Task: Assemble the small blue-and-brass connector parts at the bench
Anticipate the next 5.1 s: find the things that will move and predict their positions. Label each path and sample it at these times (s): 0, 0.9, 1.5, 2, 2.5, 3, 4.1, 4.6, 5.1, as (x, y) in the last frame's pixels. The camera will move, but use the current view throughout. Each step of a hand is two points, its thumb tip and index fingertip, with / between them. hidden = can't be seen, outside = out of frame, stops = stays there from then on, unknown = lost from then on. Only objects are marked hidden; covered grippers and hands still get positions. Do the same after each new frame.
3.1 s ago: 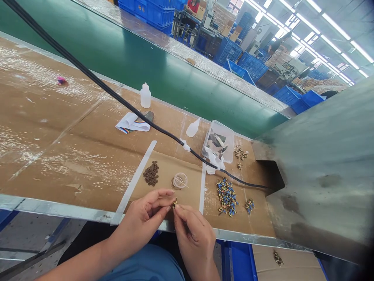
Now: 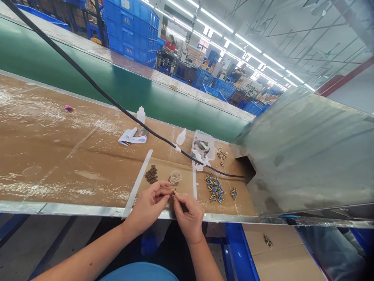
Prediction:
blue-and-brass connector: (174, 193) (174, 191) (233, 190) hidden hidden hidden hidden hidden hidden
small brown disc: hidden hidden hidden hidden (149, 179) (154, 178) (167, 185) stops
right hand: (177, 199)/(174, 198) (177, 200)/(174, 195) (235, 192)/(236, 192) (215, 186)/(217, 186) (198, 190)/(199, 188) (190, 186)/(190, 184) (190, 180)/(189, 182) (184, 185)/(182, 187) (183, 185)/(181, 187)

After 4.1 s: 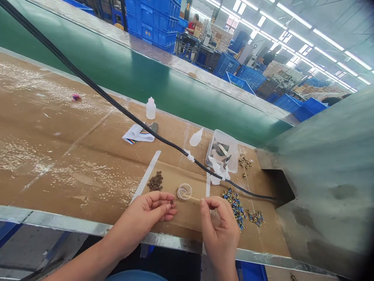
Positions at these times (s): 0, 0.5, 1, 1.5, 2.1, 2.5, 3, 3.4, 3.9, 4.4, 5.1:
thin wooden toothpick: (193, 198) (182, 206) (181, 206) (183, 207) (183, 207) (184, 207) (182, 207) (183, 207) (183, 208) (183, 208) (189, 195)
right hand: (203, 204)/(202, 206) (194, 211)/(192, 215) (193, 210)/(190, 213) (195, 212)/(193, 216) (196, 212)/(194, 216) (197, 212)/(194, 216) (196, 211)/(193, 216) (196, 211)/(193, 216) (195, 213)/(192, 217) (197, 213)/(194, 216) (224, 216)/(221, 210)

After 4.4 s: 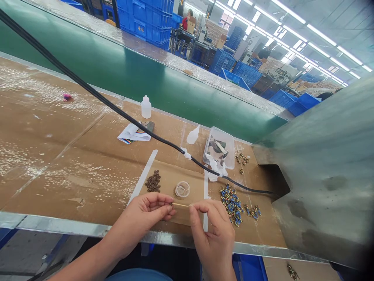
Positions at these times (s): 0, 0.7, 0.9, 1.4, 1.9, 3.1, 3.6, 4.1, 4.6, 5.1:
thin wooden toothpick: (182, 205) (187, 193) stops
blue-and-brass connector: hidden hidden (230, 217) (219, 220) (192, 218) (175, 210) stops
left hand: (175, 205)/(175, 202) (171, 204)/(168, 198) (173, 206)/(170, 200) (176, 210)/(174, 203) (175, 210)/(175, 206) (174, 212)/(175, 208) (172, 217)/(175, 206) (170, 221)/(175, 206) stops
right hand: (195, 210)/(193, 213) (222, 211)/(219, 206) (234, 222)/(230, 217) (223, 223)/(222, 223) (199, 222)/(194, 218) (179, 219)/(177, 217) (179, 220)/(176, 221) (178, 221)/(175, 222) (178, 222)/(174, 222) (178, 223)/(172, 223)

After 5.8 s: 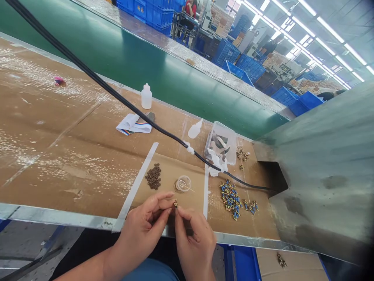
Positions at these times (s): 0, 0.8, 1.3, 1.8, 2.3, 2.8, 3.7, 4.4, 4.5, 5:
blue-and-brass connector: (175, 204) (175, 204) (175, 203) (176, 204) (177, 205) (177, 205) (177, 211) (177, 212) stops
right hand: (180, 215)/(176, 213) (180, 215)/(174, 215) (181, 214)/(174, 214) (182, 216)/(176, 213) (182, 219)/(175, 213) (183, 218)/(176, 214) (181, 218)/(176, 221) stops

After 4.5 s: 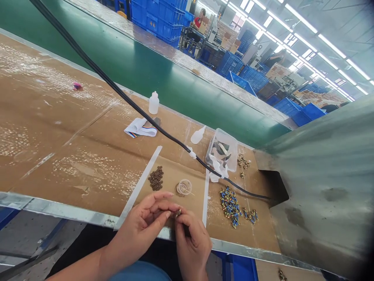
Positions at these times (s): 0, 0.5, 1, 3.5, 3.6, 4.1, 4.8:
blue-and-brass connector: (178, 213) (178, 216) (178, 215) (242, 219) (241, 220) (245, 219) (251, 211)
right hand: (181, 220)/(175, 224) (179, 221)/(174, 225) (179, 220)/(173, 224) (244, 231)/(244, 227) (245, 231)/(244, 227) (249, 229)/(246, 225) (252, 215)/(254, 216)

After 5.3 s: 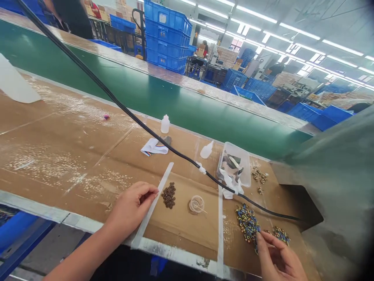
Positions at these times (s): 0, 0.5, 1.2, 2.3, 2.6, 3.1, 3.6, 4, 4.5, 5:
thin wooden toothpick: (201, 208) (201, 208) (201, 208) (201, 208) (201, 208) (201, 207) (201, 208) (201, 209) (202, 208) (209, 209)
small brown disc: hidden (164, 190) (161, 190) (180, 216) (181, 215) (183, 217) stops
left hand: (156, 192)/(160, 195) (161, 193)/(164, 196) (160, 191)/(163, 188) (182, 217)/(182, 216) (185, 217)/(186, 212) (187, 217)/(188, 212) (187, 217)/(187, 215) (187, 218)/(188, 218) (188, 218)/(187, 215) (186, 218)/(187, 213)
right hand: (258, 235)/(262, 233) (228, 230)/(229, 226) (219, 229)/(220, 225) (213, 229)/(210, 227) (211, 220)/(209, 215) (209, 214)/(205, 210) (209, 214)/(206, 213) (210, 213)/(206, 214) (210, 212)/(206, 214) (218, 214)/(217, 214)

